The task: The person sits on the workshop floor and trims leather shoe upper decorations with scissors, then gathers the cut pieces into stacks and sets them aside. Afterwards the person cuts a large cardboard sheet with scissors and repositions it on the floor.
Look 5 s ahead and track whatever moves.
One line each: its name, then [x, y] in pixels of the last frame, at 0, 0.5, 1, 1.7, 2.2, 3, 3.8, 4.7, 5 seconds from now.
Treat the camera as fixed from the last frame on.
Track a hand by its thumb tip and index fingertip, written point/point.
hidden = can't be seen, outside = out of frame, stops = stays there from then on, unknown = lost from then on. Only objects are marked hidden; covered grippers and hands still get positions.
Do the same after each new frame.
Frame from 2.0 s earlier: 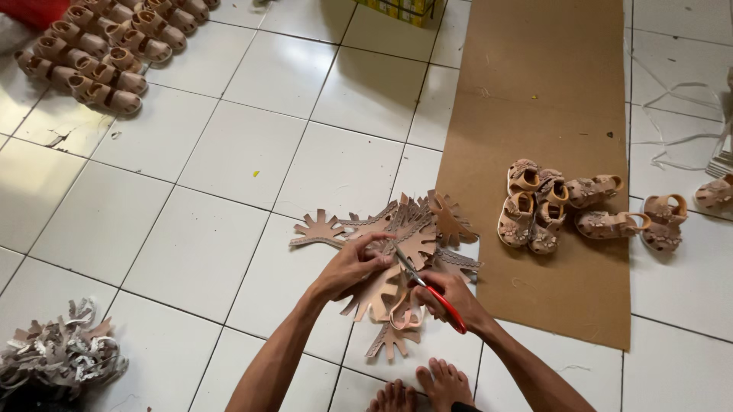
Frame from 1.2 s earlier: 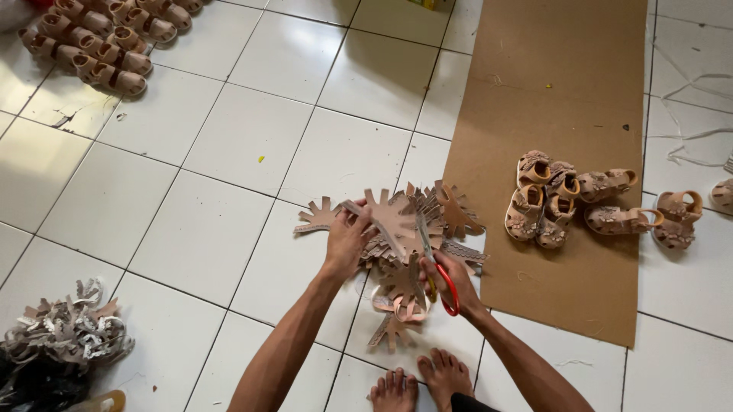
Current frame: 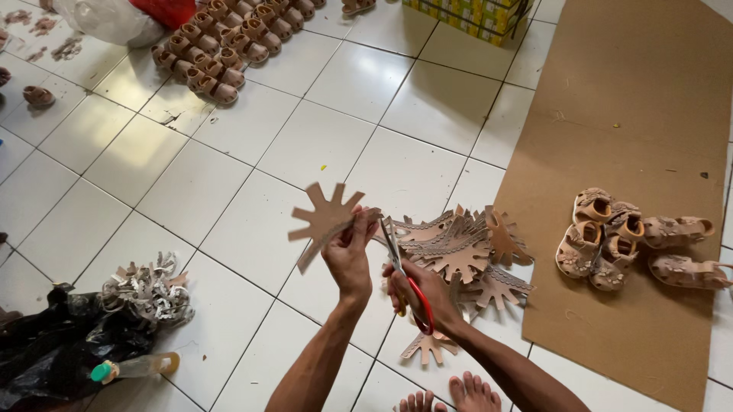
red and yellow handled scissors: [407, 282] [403, 277] [486, 369] [512, 402] stops
fan-shaped leather piece: [328, 217] [329, 229] [423, 258] hidden hidden hidden hidden hidden hidden
stack of leather cutouts: [452, 246] [452, 246] [452, 246] [452, 246] [452, 246] [463, 264] [339, 246] [320, 267] [320, 267]
stack of leather cutouts: hidden hidden hidden hidden hidden hidden [450, 240] [441, 258] [452, 262]
left hand: [362, 218]/[363, 209] [361, 226]/[365, 219] [399, 268]/[406, 264] [406, 267]/[397, 259] [345, 220]/[336, 216] [452, 291]/[450, 273] [346, 252]/[343, 242] [419, 272]/[410, 269] [387, 251]/[390, 254]
right hand: [395, 274]/[385, 279] [394, 266]/[389, 281] [484, 383]/[492, 364] [439, 298]/[444, 300] [441, 320]/[445, 315] [460, 288]/[492, 262] [444, 276]/[467, 252] [455, 269]/[460, 272] [472, 268]/[488, 265]

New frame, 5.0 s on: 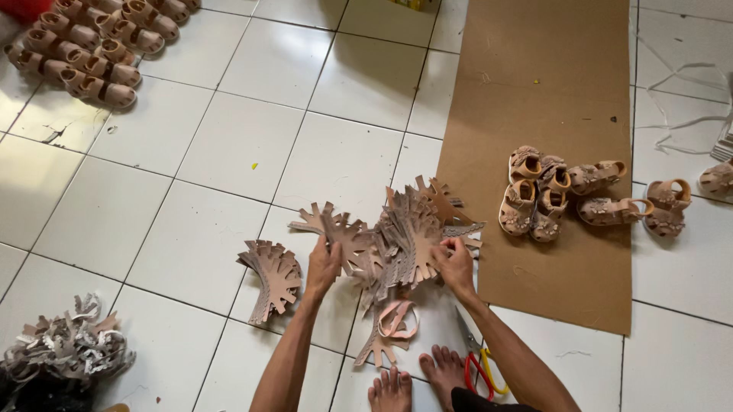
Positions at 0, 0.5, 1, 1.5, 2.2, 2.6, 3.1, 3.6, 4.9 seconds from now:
fan-shaped leather piece: [317, 221] [317, 221] [317, 221] [317, 221] [317, 221] [317, 221] [317, 221] [317, 221] [321, 290]
stack of leather cutouts: [407, 240] [408, 245] [402, 246] [400, 282] [384, 277] [371, 266] [341, 252] [258, 262] hidden
stack of leather cutouts: hidden hidden hidden hidden hidden hidden hidden [359, 292] [386, 319]
left hand: [341, 242]/[344, 244] [383, 263]/[377, 258] [380, 258]/[386, 255] [398, 294]/[385, 255] [386, 293]/[385, 260] [360, 245]/[376, 270] [351, 256]/[333, 235] [275, 269]/[258, 271] [335, 309]/[337, 312]
right hand: [426, 243]/[441, 237] [421, 250]/[429, 226] [416, 246]/[414, 236] [399, 283]/[399, 256] [405, 238]/[404, 223] [377, 254]/[379, 232] [397, 241]/[397, 218] [371, 303]/[370, 271] [386, 284]/[384, 285]

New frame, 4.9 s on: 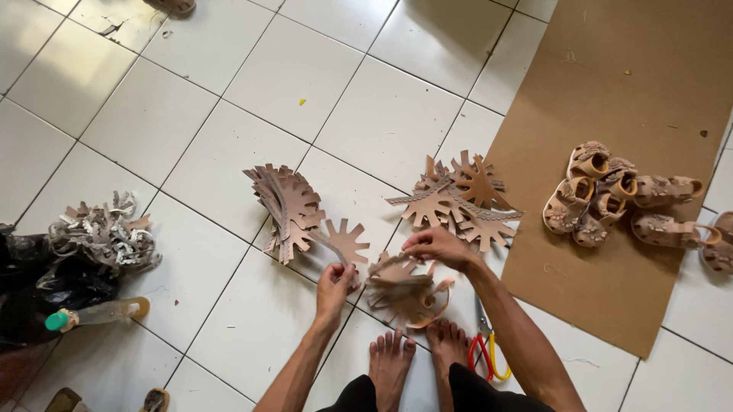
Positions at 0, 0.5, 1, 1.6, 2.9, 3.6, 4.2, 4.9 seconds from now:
fan-shaped leather piece: [342, 243] [345, 221] [346, 179] hidden hidden hidden hidden hidden
stack of leather cutouts: [399, 286] [391, 301] [393, 301] [431, 180] [470, 190] [475, 229] [568, 223] [542, 212]
left hand: [350, 264]/[351, 268] [343, 236]/[343, 228] [341, 200]/[339, 188] [420, 219]/[416, 221] [451, 218]/[456, 187] [438, 222]/[434, 210] [410, 132]/[419, 130] [468, 182]/[467, 185]
right hand: [407, 253]/[403, 253] [384, 282]/[387, 274] [377, 280]/[373, 271] [455, 163]/[462, 154] [487, 191]/[483, 187] [491, 223]/[488, 243] [582, 226]/[581, 223] [554, 214]/[542, 210]

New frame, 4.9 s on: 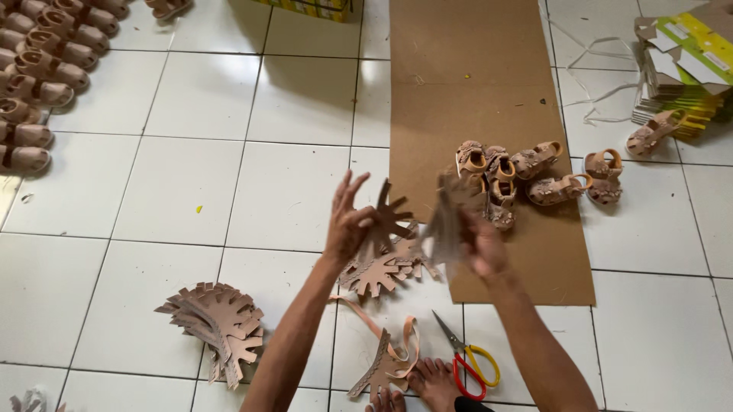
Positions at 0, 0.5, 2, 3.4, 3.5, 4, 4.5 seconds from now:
stack of leather cutouts: [455, 217] [427, 247] [392, 248] [407, 241] [397, 246] [453, 230] [385, 258]
left hand: [385, 216]/[384, 220] [372, 275]/[348, 244] [348, 234]/[336, 232] [349, 262]/[348, 259] [375, 267]/[377, 259] [350, 277]/[332, 246] [363, 238]/[366, 239]
right hand: [465, 215]/[455, 215] [438, 243]/[427, 247] [400, 256]/[396, 243] [417, 243]/[409, 246] [410, 247]/[397, 249] [463, 230]/[448, 229] [395, 262]/[389, 247]

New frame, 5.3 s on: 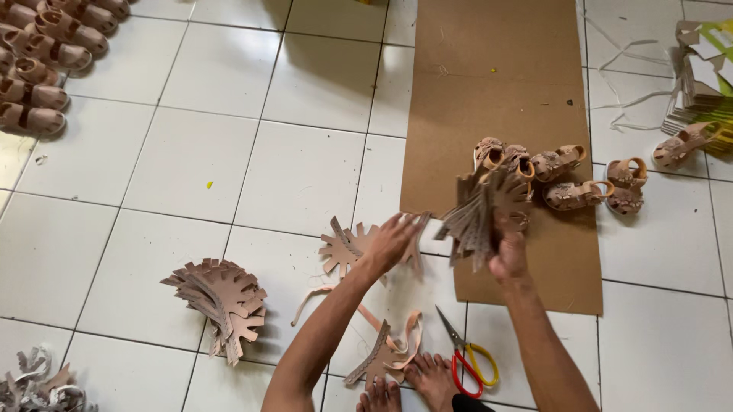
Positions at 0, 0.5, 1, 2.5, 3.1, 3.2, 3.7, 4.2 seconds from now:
stack of leather cutouts: [483, 214] [456, 233] [412, 229] [378, 221] [363, 290] [370, 288] [411, 236] [369, 254]
pale pink ribbon strap: [399, 334] [399, 334] [399, 334] [411, 324] [297, 295] [278, 302] outside outside
left hand: [415, 236]/[427, 218] [422, 219]/[423, 219] [328, 252]/[320, 250] [391, 335]/[382, 319] [291, 280]/[308, 269] [274, 287]/[294, 284] outside [348, 263]/[336, 247]
right hand: [497, 212]/[484, 208] [471, 233]/[461, 227] [425, 229]/[410, 230] [391, 220]/[393, 214] [377, 278]/[377, 274] [382, 278]/[381, 275] [431, 228]/[430, 235] [376, 247]/[376, 246]

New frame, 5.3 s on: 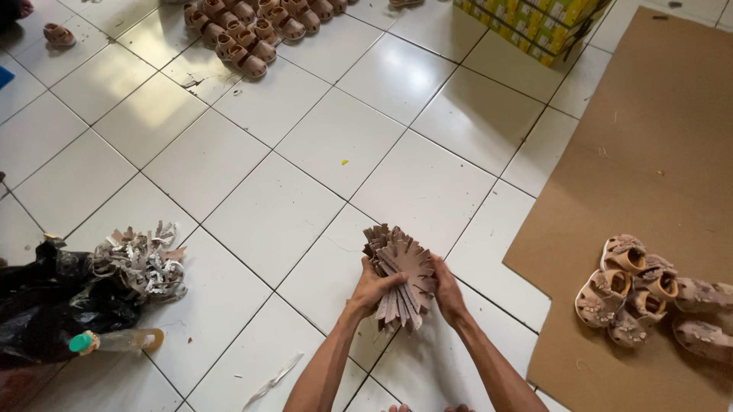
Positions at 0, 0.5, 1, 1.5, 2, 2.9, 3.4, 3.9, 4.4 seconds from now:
red and yellow handled scissors: hidden hidden [499, 398] [498, 304] [502, 319] [515, 333] [526, 337] hidden hidden
stack of leather cutouts: [399, 275] [422, 233] [447, 274] [450, 287] [447, 295] [447, 295] [476, 230] [555, 60] outside
left hand: [406, 274]/[383, 256] [430, 242]/[403, 203] [456, 272]/[445, 251] [458, 287]/[436, 267] [457, 297]/[435, 272] [458, 296]/[437, 269] [487, 235]/[477, 216] outside outside
right hand: [440, 257]/[423, 251] [487, 283]/[483, 289] [501, 343]/[510, 345] [466, 326]/[497, 303] [480, 316]/[513, 300] [500, 328]/[541, 318] [496, 226]/[495, 220] [577, 98]/[555, 111] outside

